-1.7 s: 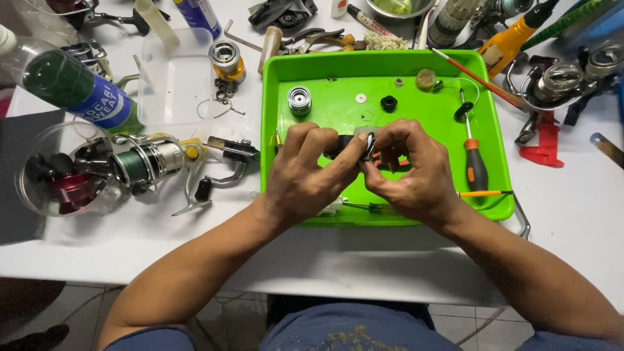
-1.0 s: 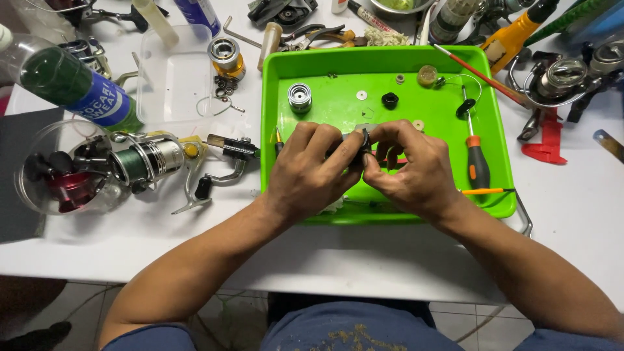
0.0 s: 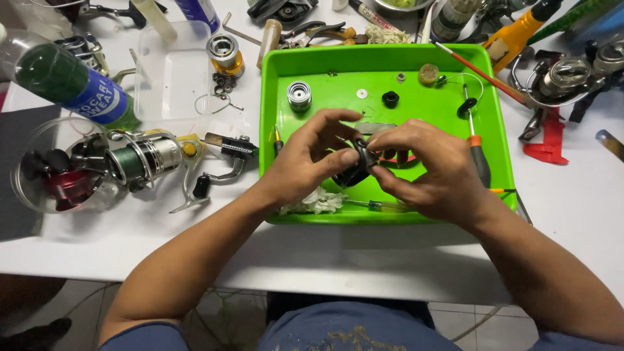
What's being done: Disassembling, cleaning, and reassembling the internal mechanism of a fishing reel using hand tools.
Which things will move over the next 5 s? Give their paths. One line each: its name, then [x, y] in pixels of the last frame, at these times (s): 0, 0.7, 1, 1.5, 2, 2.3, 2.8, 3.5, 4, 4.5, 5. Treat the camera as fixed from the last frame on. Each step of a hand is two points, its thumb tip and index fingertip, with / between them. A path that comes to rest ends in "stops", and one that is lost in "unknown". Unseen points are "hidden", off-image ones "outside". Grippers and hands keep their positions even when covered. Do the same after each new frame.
black reel rotor housing: [353, 164] [315, 113] [287, 99] [275, 91] [269, 97] [280, 103] [294, 107] [225, 71] [314, 115] [343, 144] [345, 149]
short black and orange screwdriver: [278, 141] [278, 141] [278, 141] [278, 141] [278, 141] [270, 182] [350, 119] [296, 196] [389, 150] [419, 160] [413, 163]
crumpled white tissue: [314, 202] [314, 202] [314, 202] [314, 202] [314, 202] [314, 202] [316, 178] [304, 205] stops
left hand: [358, 157]/[356, 112] [320, 124]/[321, 88] [297, 109]/[289, 69] [280, 104]/[274, 62] [281, 122]/[270, 68] [291, 130]/[283, 75] [300, 132]/[304, 83] [223, 85]/[224, 35] [320, 142]/[323, 95] [347, 165]/[352, 129] [351, 172]/[358, 135]
right hand: [368, 163]/[369, 145] [438, 119]/[434, 104] [347, 195]/[331, 171] [351, 138]/[351, 125] [271, 158]/[279, 146] [265, 160]/[274, 152] [351, 126]/[350, 112] [308, 198]/[298, 182] [392, 156]/[387, 139] [414, 162]/[417, 146] [403, 166]/[404, 148]

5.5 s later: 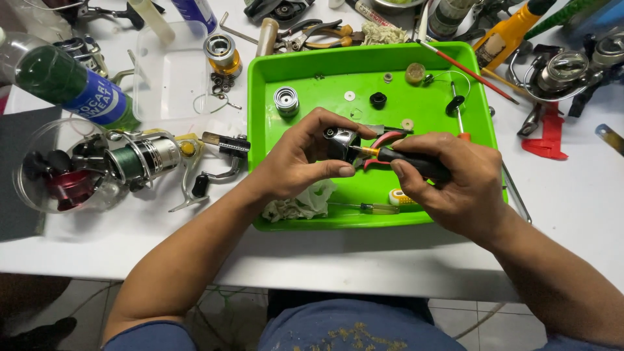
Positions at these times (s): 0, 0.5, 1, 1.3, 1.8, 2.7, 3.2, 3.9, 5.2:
black reel rotor housing: [341, 145] [341, 145] [343, 149] [346, 150] [344, 146] [338, 146] [338, 149] [368, 185] [287, 93]
short black and orange screwdriver: [402, 159] [400, 161] [402, 157] [406, 154] [405, 146] [434, 136] [379, 175] hidden [371, 184]
left hand: [353, 171]/[358, 132] [350, 167]/[356, 134] [351, 171]/[360, 140] [353, 170]/[361, 141] [352, 166]/[357, 137] [332, 156]/[350, 128] [331, 166]/[352, 131] [376, 200]/[386, 157] [306, 105]/[294, 78]
right hand: [398, 163]/[401, 146] [390, 171]/[387, 155] [399, 171]/[405, 132] [411, 159]/[417, 124] [403, 155]/[421, 114] [440, 135]/[449, 104] [388, 184]/[383, 164] [380, 152]/[358, 163] [373, 65]/[362, 61]

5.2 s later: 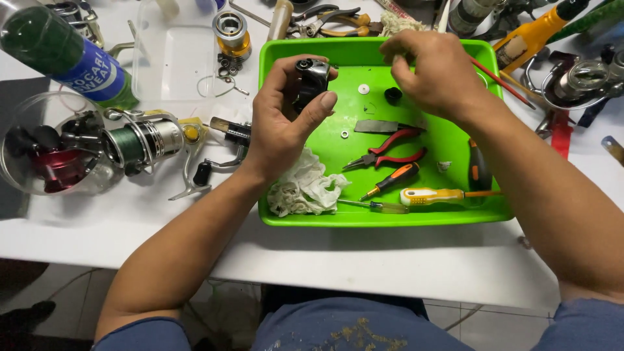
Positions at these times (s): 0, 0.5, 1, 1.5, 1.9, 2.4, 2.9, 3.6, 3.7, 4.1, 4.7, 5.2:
black reel rotor housing: [312, 83] [315, 77] [316, 83] [361, 116] [371, 141] [381, 161] [381, 163] [382, 167] [381, 167] [380, 166] [372, 163] [375, 164]
left hand: [332, 97]/[321, 67] [325, 96]/[326, 72] [323, 92]/[330, 67] [348, 113]/[365, 87] [376, 169]/[384, 116] [384, 188]/[392, 137] [386, 190]/[390, 144] [387, 192]/[392, 148] [386, 190]/[391, 144] [387, 192]/[390, 145] [384, 188]/[396, 144] [382, 184]/[400, 146]
right hand: [395, 60]/[383, 54] [381, 81]/[360, 64] [393, 78]/[378, 60] [402, 149]/[395, 136] [403, 152]/[412, 128] [395, 161]/[396, 148] [396, 165]/[395, 152] [396, 167]/[400, 162] [396, 167]/[398, 157] [394, 167]/[393, 160] [390, 167]/[392, 160] [387, 170]/[395, 161]

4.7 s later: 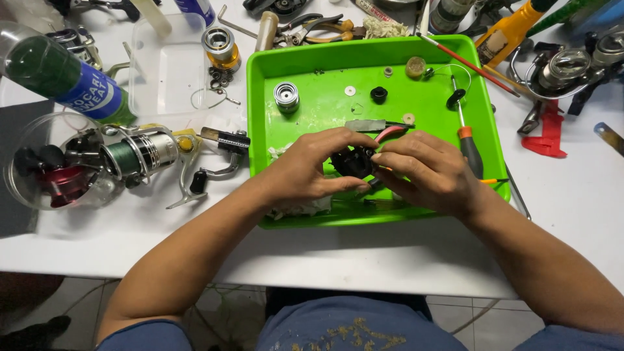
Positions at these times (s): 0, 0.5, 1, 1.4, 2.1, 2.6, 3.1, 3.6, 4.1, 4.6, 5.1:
black reel rotor housing: [355, 162] [359, 162] [358, 161] [330, 118] [322, 114] [318, 111] [318, 111] [322, 117] [317, 126] [326, 132] [341, 127]
red-handled needle-nose pliers: [389, 134] [389, 134] [389, 134] [389, 134] [368, 152] [364, 153] [401, 113] [391, 139] [379, 160] [411, 122] [384, 137]
left hand: [369, 186]/[377, 142] [367, 181]/[381, 144] [367, 180]/[378, 143] [340, 133]/[333, 107] [312, 105]/[330, 95] [291, 89]/[341, 113] [291, 82]/[339, 116] [318, 113]/[321, 103] [346, 137]/[333, 113] [347, 146]/[343, 119] [329, 120]/[350, 97]
right hand: [372, 164]/[373, 157] [371, 168]/[377, 158] [375, 168]/[376, 155] [403, 127]/[419, 131] [378, 160]/[386, 144] [373, 160]/[392, 153] [413, 130]/[409, 125] [406, 145]/[395, 159] [391, 165]/[395, 177] [416, 149]/[430, 134] [389, 159]/[381, 119]

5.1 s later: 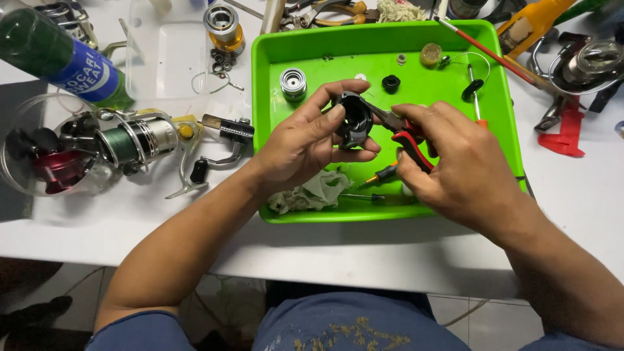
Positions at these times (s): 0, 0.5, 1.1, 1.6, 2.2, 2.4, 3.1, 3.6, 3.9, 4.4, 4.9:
black reel rotor housing: [353, 119] [311, 87] [300, 83] [300, 83] [299, 86] [318, 92] [334, 107] [346, 117] [348, 119] [353, 121] [353, 122]
red-handled needle-nose pliers: [402, 132] [414, 126] [344, 171] [386, 115] [354, 49] [390, 65] [390, 125] [383, 145] [382, 142] [385, 142] [388, 141]
left hand: [341, 111]/[363, 86] [298, 79]/[311, 56] [290, 74]/[300, 53] [290, 74]/[299, 52] [288, 81]/[301, 54] [299, 80]/[322, 60] [323, 87]/[347, 78] [343, 111]/[360, 84] [346, 114]/[363, 86] [350, 117]/[367, 91] [348, 118]/[370, 92]
right hand: [402, 155]/[396, 111] [415, 149]/[407, 110] [354, 165]/[344, 162] [386, 116]/[378, 108] [352, 84]/[355, 42] [381, 91]/[387, 57] [391, 139]/[369, 122] [382, 153]/[362, 166] [381, 153]/[372, 178] [381, 147]/[375, 172] [386, 150]/[378, 166]

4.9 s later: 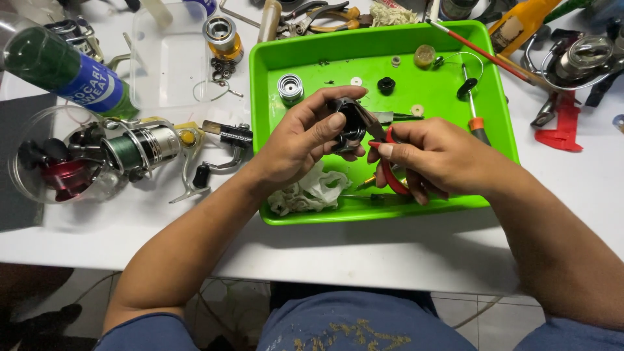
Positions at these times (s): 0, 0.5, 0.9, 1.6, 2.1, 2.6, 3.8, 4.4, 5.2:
black reel rotor housing: [346, 124] [347, 126] [344, 127] [344, 119] [351, 133] [341, 130] [348, 133] [337, 114] [347, 127]
red-handled needle-nose pliers: [381, 141] [382, 145] [382, 146] [384, 146] [395, 154] [394, 147] [401, 146] [406, 135] [396, 145]
left hand: [341, 120]/[362, 95] [339, 122]/[364, 96] [335, 124]/[361, 96] [350, 143]/[354, 100] [353, 156]/[365, 117] [354, 157]/[355, 119] [360, 161]/[368, 118] [321, 95]/[351, 92] [347, 130]/[356, 101]
right hand: [380, 150]/[373, 166] [380, 154]/[374, 171] [382, 154]/[368, 167] [381, 158]/[384, 169] [396, 165]/[397, 186] [393, 161]/[385, 148] [402, 160]/[398, 150] [399, 145]/[404, 165] [389, 150]/[383, 172]

